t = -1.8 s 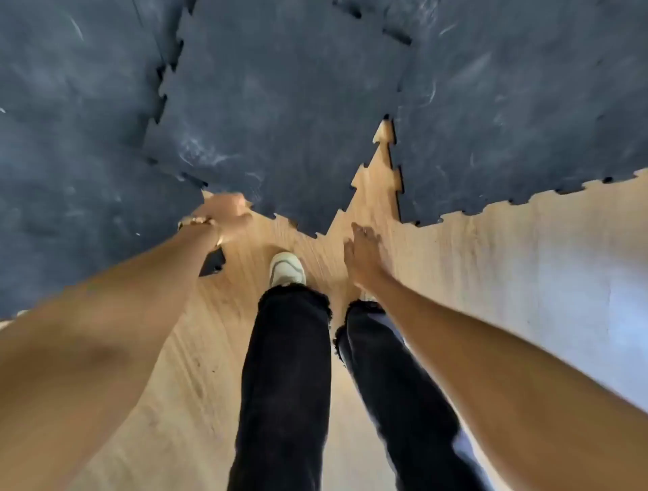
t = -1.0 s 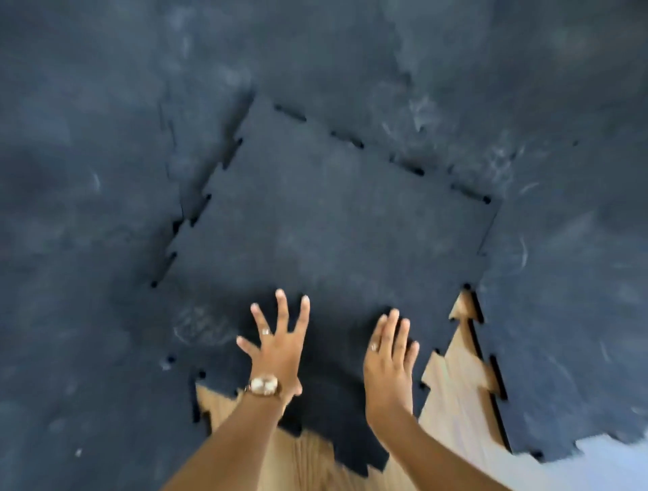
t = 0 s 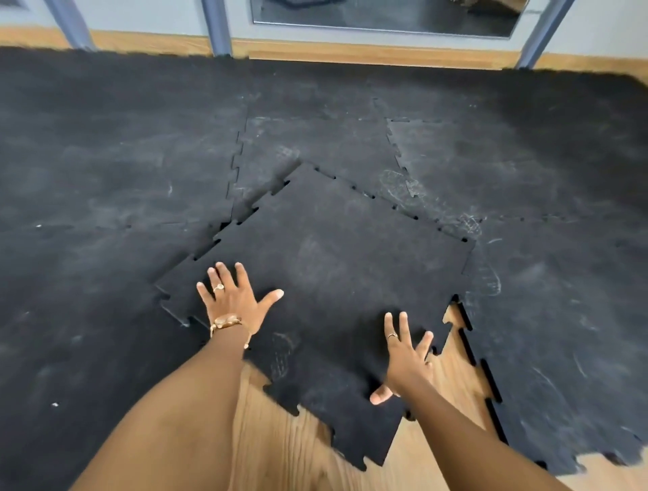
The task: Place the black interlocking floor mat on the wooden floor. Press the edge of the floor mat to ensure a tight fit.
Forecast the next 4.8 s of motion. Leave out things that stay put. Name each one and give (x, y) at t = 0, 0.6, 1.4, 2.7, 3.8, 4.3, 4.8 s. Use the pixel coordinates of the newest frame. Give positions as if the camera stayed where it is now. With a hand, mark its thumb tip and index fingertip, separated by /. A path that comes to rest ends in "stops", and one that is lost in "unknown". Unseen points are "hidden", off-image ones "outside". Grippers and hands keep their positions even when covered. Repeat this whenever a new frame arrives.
black interlocking floor mat: (324, 289) (332, 288) (336, 321) (341, 324) (348, 322) (346, 321) (341, 321)
left hand: (278, 288)/(234, 265) (275, 277)/(221, 234) (266, 360)/(194, 321) (273, 378)/(206, 352) (253, 399)/(203, 375) (263, 425)/(216, 348) (265, 391)/(222, 355)
right hand: (373, 398)/(394, 314) (373, 391)/(419, 321) (415, 358)/(459, 341) (441, 334)/(476, 320) (383, 332)/(431, 316) (348, 373)/(420, 319) (348, 370)/(422, 316)

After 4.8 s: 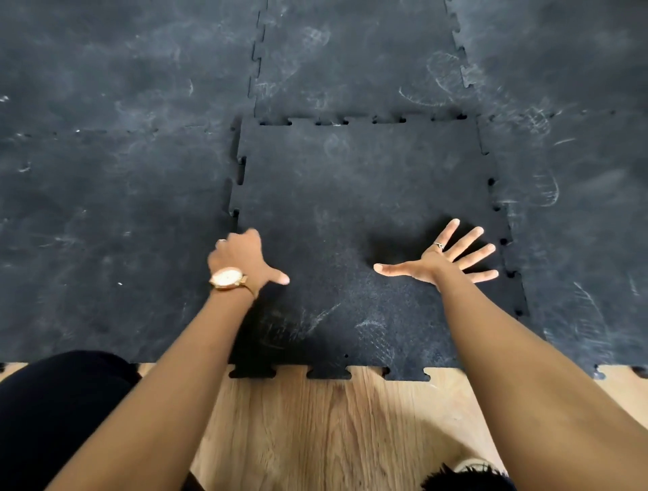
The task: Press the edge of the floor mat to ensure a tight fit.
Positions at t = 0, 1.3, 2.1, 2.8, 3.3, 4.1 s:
black interlocking floor mat: (367, 229) (344, 228) (352, 223) (343, 227) (346, 224) (354, 224)
left hand: (288, 285)/(248, 252) (411, 224)/(363, 207) (425, 212)/(382, 202) stops
right hand: (366, 271)/(453, 223) (486, 242)/(530, 220) (475, 244)/(513, 218) (494, 221)/(538, 204) (528, 223)/(565, 225) (555, 187)/(576, 210)

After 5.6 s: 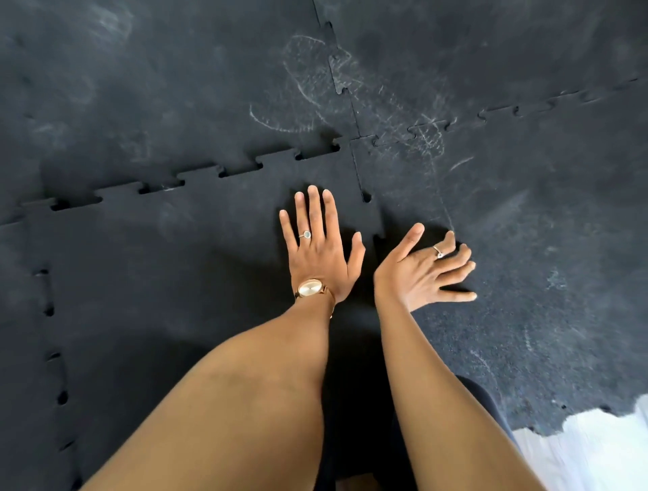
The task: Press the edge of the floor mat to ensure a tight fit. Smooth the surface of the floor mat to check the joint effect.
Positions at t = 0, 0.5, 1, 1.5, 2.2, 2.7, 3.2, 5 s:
black interlocking floor mat: (215, 334) (215, 330) (210, 328) (218, 330) (228, 335) (227, 329) (234, 322) (228, 319)
left hand: (353, 235)/(321, 195) (352, 233)/(322, 197) (316, 194)/(287, 158) (313, 191)/(286, 155) (315, 192)/(287, 157) (316, 194)/(288, 159) (252, 96)/(230, 64) (221, 134)/(175, 102)
right hand: (424, 228)/(450, 239) (415, 226)/(453, 233) (420, 230)/(455, 237) (390, 151)/(436, 151) (388, 153)/(426, 149) (355, 97)/(387, 85) (352, 99)/(384, 85) (291, 209)/(330, 185)

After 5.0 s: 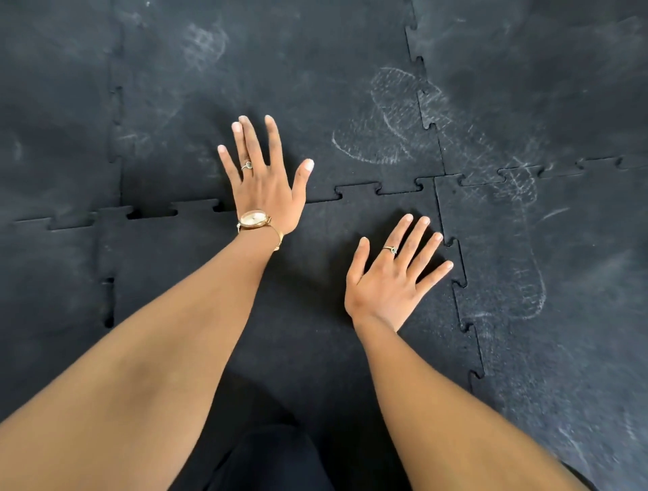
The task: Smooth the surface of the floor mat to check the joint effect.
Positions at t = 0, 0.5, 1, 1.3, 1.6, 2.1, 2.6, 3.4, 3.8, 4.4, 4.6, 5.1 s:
black interlocking floor mat: (289, 354) (292, 361) (296, 360) (294, 352) (290, 353) (283, 340) (275, 342) (279, 348) (284, 350) (279, 348) (277, 350) (282, 358)
left hand: (305, 159)/(263, 123) (303, 160)/(271, 127) (233, 169)/(206, 128) (240, 174)/(215, 130) (241, 175)/(221, 136) (236, 181)/(218, 135) (174, 191)/(147, 152) (178, 195)/(150, 153) (172, 192)/(152, 154) (201, 192)/(144, 150) (219, 197)/(139, 142) (164, 277)/(139, 239)

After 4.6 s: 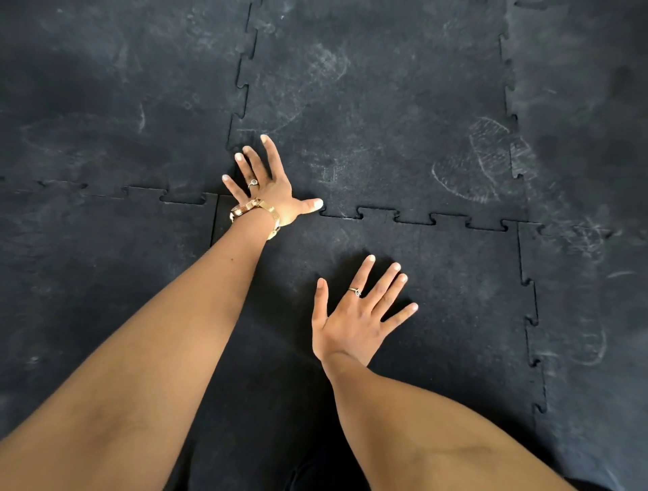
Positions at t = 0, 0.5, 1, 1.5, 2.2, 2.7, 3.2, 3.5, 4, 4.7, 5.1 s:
black interlocking floor mat: (359, 354) (372, 362) (371, 360) (370, 365) (364, 385) (376, 392) (376, 391) (376, 390) (374, 406) stops
left hand: (320, 201)/(263, 138) (269, 266)/(254, 226) (273, 268)/(260, 230) (273, 269)/(262, 231) (247, 282)/(231, 240) (204, 373)/(197, 331) (180, 332)/(144, 307) (184, 331)/(155, 302) (192, 340)/(170, 312) (183, 376)/(137, 352) (186, 376)/(153, 346)
right hand: (326, 281)/(375, 261) (327, 281)/(375, 262) (327, 281)/(377, 263) (299, 319)/(340, 296) (282, 338)/(322, 309) (282, 339)/(322, 310) (282, 337)/(322, 311) (282, 340)/(322, 313) (274, 420)/(302, 374) (281, 437)/(304, 388) (280, 439)/(304, 388)

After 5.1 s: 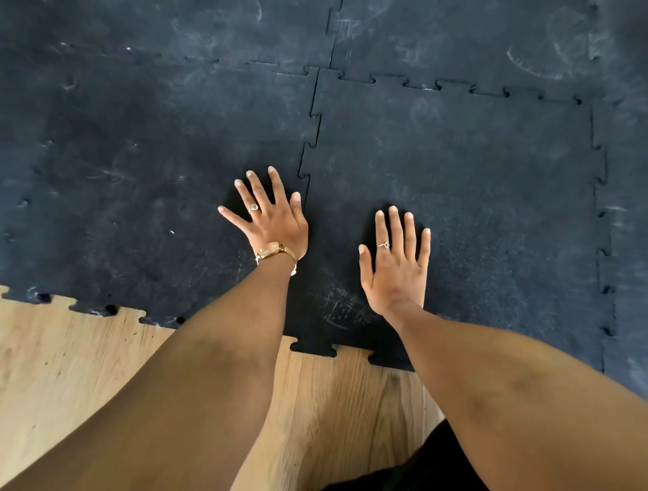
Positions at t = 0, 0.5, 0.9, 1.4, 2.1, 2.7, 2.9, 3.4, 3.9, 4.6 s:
left hand: (292, 196)/(267, 173) (305, 246)/(281, 216) (306, 244)/(279, 215) (306, 243)/(285, 211) (316, 308)/(285, 278) (326, 323)/(293, 294) (324, 325)/(292, 302) (287, 293)/(270, 246) (285, 295)/(288, 231) (283, 299)/(314, 195)
right hand: (366, 245)/(385, 215) (366, 245)/(385, 215) (366, 245)/(386, 216) (366, 243)/(384, 214) (364, 246)/(384, 211) (361, 247)/(382, 210) (356, 250)/(382, 210) (347, 296)/(383, 211) (346, 297)/(382, 209) (354, 323)/(384, 205)

